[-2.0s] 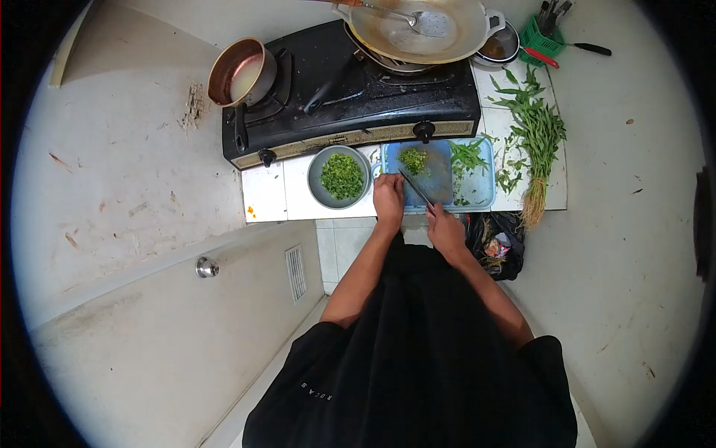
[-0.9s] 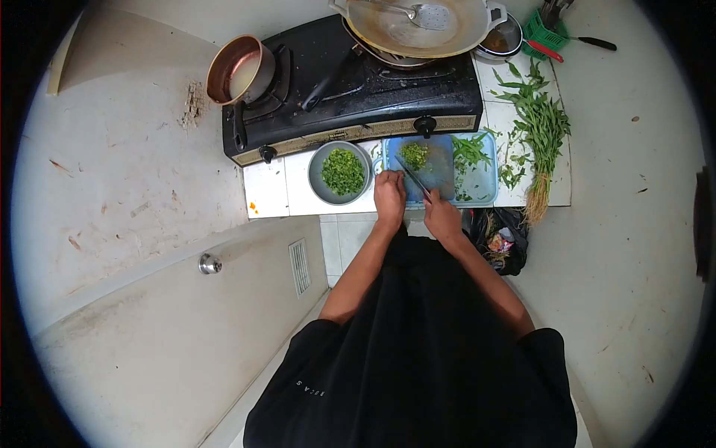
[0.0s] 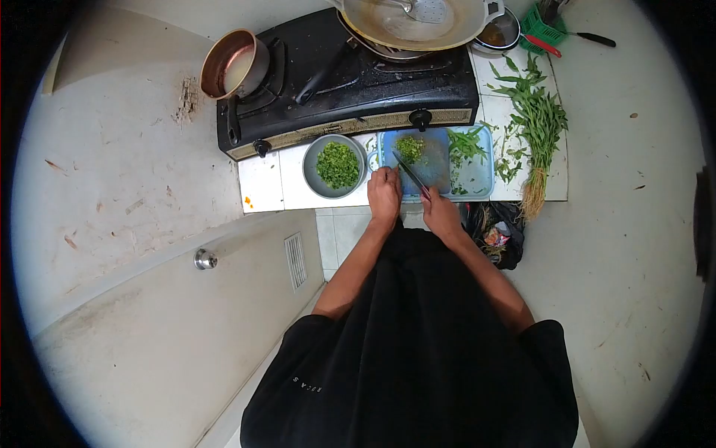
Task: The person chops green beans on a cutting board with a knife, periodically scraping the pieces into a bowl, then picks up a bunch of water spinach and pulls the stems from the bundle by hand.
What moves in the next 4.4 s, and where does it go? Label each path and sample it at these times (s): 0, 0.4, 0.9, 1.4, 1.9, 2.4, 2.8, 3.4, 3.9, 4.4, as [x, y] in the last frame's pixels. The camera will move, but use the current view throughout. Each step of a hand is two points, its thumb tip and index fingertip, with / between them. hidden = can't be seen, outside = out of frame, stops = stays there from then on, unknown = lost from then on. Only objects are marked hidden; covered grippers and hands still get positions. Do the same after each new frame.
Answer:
kitchen knife with dark red handle: [413, 176] [411, 180] [415, 175] [419, 162] [476, 183] [502, 179] stops
small bunch of green leaves: hidden hidden hidden hidden hidden hidden hidden [457, 148] [468, 142] [476, 146]
left hand: [396, 173]/[396, 170] [397, 176]/[397, 168] [387, 166]/[390, 164] [387, 165]/[388, 159] [453, 145]/[451, 143] [460, 142]/[459, 139] [463, 140]/[457, 142] [450, 141]/[445, 144] [466, 132]/[465, 133] [471, 135]/[480, 137]
right hand: [423, 196]/[430, 192] [421, 198]/[429, 195] [426, 193]/[433, 188] [431, 180]/[438, 175] [478, 201]/[482, 199] [504, 198]/[507, 197] stops

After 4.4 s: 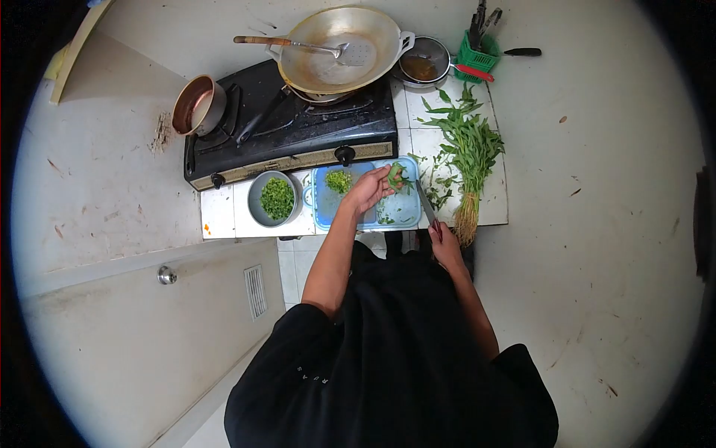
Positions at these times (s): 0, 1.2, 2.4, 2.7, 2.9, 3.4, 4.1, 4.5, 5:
kitchen knife with dark red handle: [427, 207] [398, 205] [403, 207] [406, 207] [406, 210] stops
small bunch of green leaves: [395, 176] [341, 209] [357, 192] [348, 200] [342, 205] [346, 205] [350, 203] [341, 209] [345, 204]
left hand: [389, 166]/[399, 168] [334, 213]/[328, 202] [360, 193]/[358, 186] [352, 184]/[351, 182] [335, 191]/[335, 189] [343, 209]/[340, 205] [343, 204]/[347, 198] [334, 202]/[342, 197] [345, 198]/[345, 193]
right hand: [430, 225]/[435, 226] [405, 222]/[410, 218] stops

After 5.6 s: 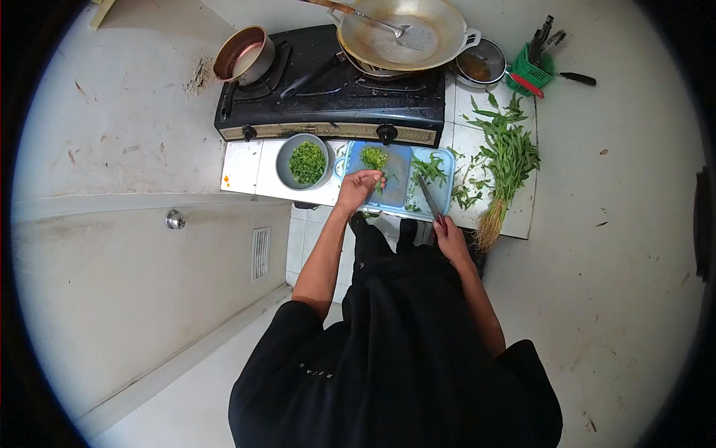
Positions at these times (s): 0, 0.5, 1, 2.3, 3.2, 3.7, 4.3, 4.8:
left hand: [379, 174]/[383, 171] [396, 168]/[398, 161] [393, 179]/[399, 169] [387, 181]/[389, 176] [389, 195]/[394, 184] [389, 193]/[391, 179] [388, 197]/[394, 188] [372, 183]/[372, 179]

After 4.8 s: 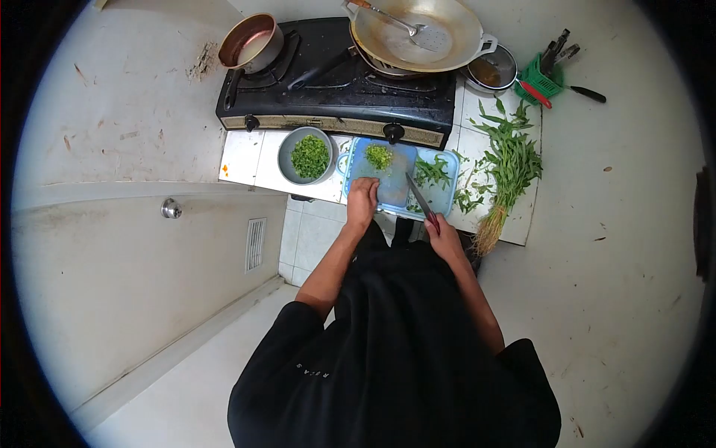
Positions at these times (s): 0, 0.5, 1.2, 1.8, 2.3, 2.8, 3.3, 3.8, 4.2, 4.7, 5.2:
kitchen knife with dark red handle: [422, 202] [397, 200] [396, 199] [390, 202] [383, 188] stops
right hand: [426, 220]/[433, 220] [403, 218]/[411, 218] [395, 217]/[403, 216] [390, 219]/[398, 219] [385, 207]/[393, 207] [387, 213]/[394, 213] [385, 208]/[394, 208] [384, 207]/[392, 207] [381, 212]/[389, 213] stops

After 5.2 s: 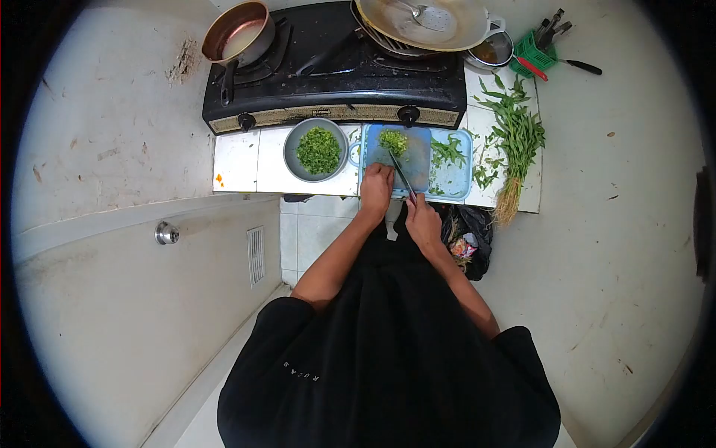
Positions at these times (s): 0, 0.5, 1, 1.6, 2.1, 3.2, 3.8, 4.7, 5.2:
kitchen knife with dark red handle: [404, 178] [398, 169] [400, 177] [400, 180] [398, 178] [398, 183] [405, 188] [433, 176] [452, 194]
left hand: [392, 169]/[390, 165] [391, 172]/[392, 168] [390, 170]/[389, 167] [390, 171]/[390, 168] [387, 171]/[387, 169] [386, 173]/[384, 171] [373, 170]/[375, 162] [403, 157]/[404, 151] [450, 146]/[449, 145]
right hand: [409, 199]/[417, 199] [404, 188]/[411, 186] [407, 199]/[415, 198] [406, 200]/[413, 197] [404, 197]/[411, 196] [404, 204]/[412, 202] [416, 201]/[422, 199] [435, 200]/[440, 199] [449, 215]/[452, 215]

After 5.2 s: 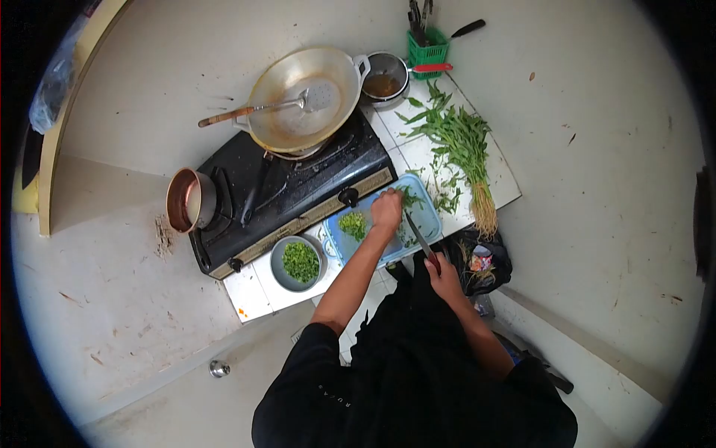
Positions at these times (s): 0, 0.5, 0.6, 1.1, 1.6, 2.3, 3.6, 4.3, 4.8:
kitchen knife with dark red handle: [422, 240] [433, 228] [433, 228] [426, 234] [427, 232] [432, 234] [425, 231] [431, 235] [429, 235]
small sprig of green leaves: hidden [402, 201] [402, 202] [397, 207] [401, 209] hidden [375, 227] [373, 247] [373, 247]
left hand: [399, 197]/[399, 196] [398, 196]/[396, 192] [398, 199]/[395, 194] [388, 204]/[387, 203] [400, 205]/[397, 201] [400, 204]/[395, 206] [386, 230]/[382, 223] [406, 212]/[400, 211] [410, 210]/[406, 204]
right hand: [427, 260]/[432, 257] [436, 245]/[441, 244] [437, 246]/[442, 245] [430, 252]/[435, 251] stops

